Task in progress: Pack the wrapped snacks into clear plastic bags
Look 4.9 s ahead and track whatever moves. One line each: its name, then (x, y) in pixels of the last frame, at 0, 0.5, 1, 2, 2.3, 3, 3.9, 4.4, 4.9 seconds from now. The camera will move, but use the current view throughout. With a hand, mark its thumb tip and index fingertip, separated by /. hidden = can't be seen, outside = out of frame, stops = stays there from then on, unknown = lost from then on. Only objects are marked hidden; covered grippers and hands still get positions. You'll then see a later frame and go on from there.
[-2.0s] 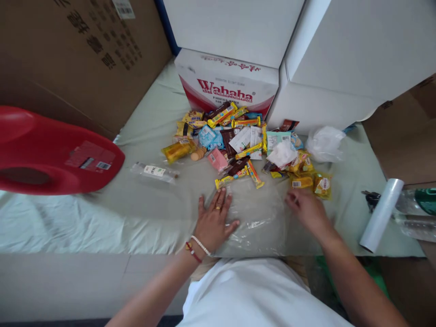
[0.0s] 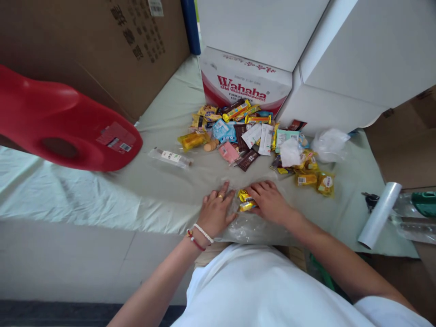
clear plastic wrap sheet: (253, 220) (254, 215) (242, 208) (252, 211) (249, 206) (252, 196) (244, 205) (260, 197) (256, 198)
left hand: (233, 212)/(235, 191) (239, 199)/(236, 202) (208, 198)/(199, 190) (226, 233)/(227, 222) (217, 217)/(219, 216) (248, 210)/(250, 200) (223, 207)/(214, 198) (251, 207)/(255, 204) (253, 214)/(258, 203)
right hand: (252, 208)/(247, 191) (250, 210)/(245, 194) (251, 212)/(246, 195) (280, 239)/(274, 233) (273, 201)/(271, 204) (259, 185)/(260, 182) (257, 214)/(244, 213) (256, 215)/(247, 217) (272, 194)/(269, 195)

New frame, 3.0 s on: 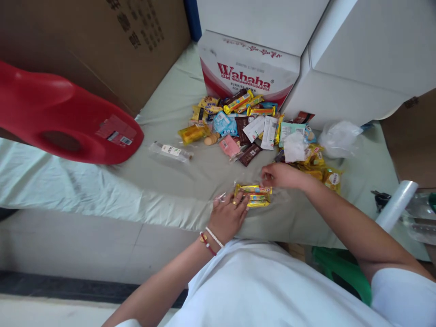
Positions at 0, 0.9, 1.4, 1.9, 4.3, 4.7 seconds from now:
clear plastic wrap sheet: (251, 193) (243, 202) (259, 195) (255, 195) (370, 127) (370, 127)
bunch of yellow snack bars: (253, 195) (250, 203) (253, 193) (254, 195) (370, 127) (370, 127)
left hand: (247, 207)/(250, 197) (223, 203)/(214, 194) (250, 204)/(255, 202) (252, 211)/(259, 200) (217, 204)/(221, 201) (215, 207)/(219, 203)
right hand: (260, 182)/(261, 179) (256, 212)/(243, 210) (255, 213)/(247, 214) (273, 192)/(270, 192) (348, 136)/(345, 140) (303, 131)/(300, 132)

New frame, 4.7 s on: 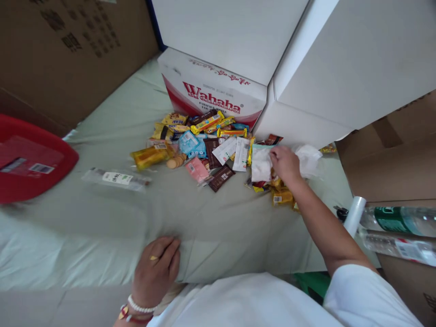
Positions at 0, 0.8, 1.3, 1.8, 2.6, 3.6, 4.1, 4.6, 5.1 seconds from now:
clear plastic wrap sheet: (262, 165) (249, 214) (253, 247) (236, 244) (234, 236) (229, 221) (248, 225) (242, 222) (247, 236)
left hand: (176, 248)/(182, 242) (228, 224)/(224, 227) (241, 236)/(239, 235) (213, 216)/(207, 218) (226, 231)/(225, 224) (234, 230)/(240, 218) (218, 220)/(214, 225) (224, 218)/(217, 205) (220, 245)/(219, 239)
right hand: (273, 154)/(271, 155) (261, 208)/(264, 208) (252, 218)/(251, 213) (255, 223)/(255, 225) (231, 229)/(231, 229) (258, 218)/(257, 223) (280, 204)/(282, 208) (263, 200)/(269, 205) (270, 190)/(269, 193)

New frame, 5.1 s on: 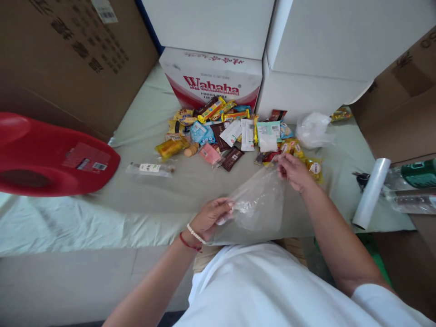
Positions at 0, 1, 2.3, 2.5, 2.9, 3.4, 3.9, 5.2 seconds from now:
clear plastic wrap sheet: (259, 200) (259, 218) (258, 217) (268, 216) (248, 208) (239, 187) (248, 183) (250, 185)
left hand: (235, 206)/(235, 206) (260, 184)/(257, 165) (255, 194)/(243, 174) (266, 207)/(257, 202) (245, 194)/(240, 190) (215, 175)/(216, 164) (233, 186)/(227, 173) (220, 185)/(218, 187)
right hand: (276, 158)/(277, 163) (280, 208)/(271, 214) (261, 185)/(261, 186) (265, 184)/(263, 179) (265, 177)/(266, 180) (259, 172)/(263, 178) (268, 177)/(263, 173) (245, 201)/(244, 196)

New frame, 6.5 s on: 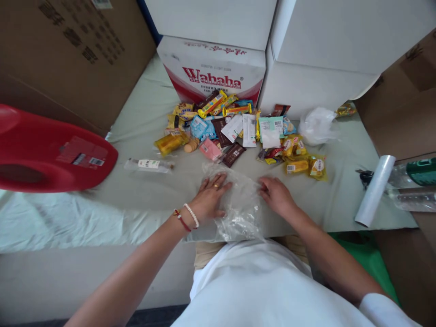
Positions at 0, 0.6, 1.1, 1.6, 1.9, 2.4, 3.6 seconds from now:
clear plastic wrap sheet: (238, 204) (257, 202) (244, 210) (243, 207) (233, 207) (242, 202) (242, 187)
yellow wrapped cake packet: (296, 166) (300, 164) (244, 189) stops
left hand: (223, 213)/(232, 183) (234, 217)/(239, 186) (230, 212)/(231, 185) (229, 196)/(222, 200) (188, 203)/(184, 196) (210, 222)/(224, 202) (224, 178)/(222, 172)
right hand: (264, 189)/(260, 183) (302, 173)/(300, 161) (248, 197)/(243, 182) (249, 197)/(242, 182) (248, 198)/(243, 182) (264, 237)/(258, 213) (242, 174)/(239, 174)

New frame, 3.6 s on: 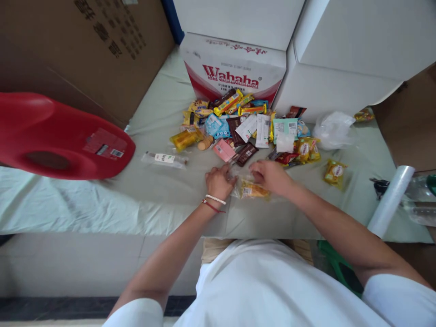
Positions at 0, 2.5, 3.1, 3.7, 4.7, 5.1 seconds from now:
clear plastic wrap sheet: (251, 188) hidden (365, 112) stops
yellow wrapped cake packet: (254, 190) hidden (365, 112) stops
clear plastic wrap sheet: (285, 143) (285, 143) (285, 143) (272, 175) (264, 198) (266, 198)

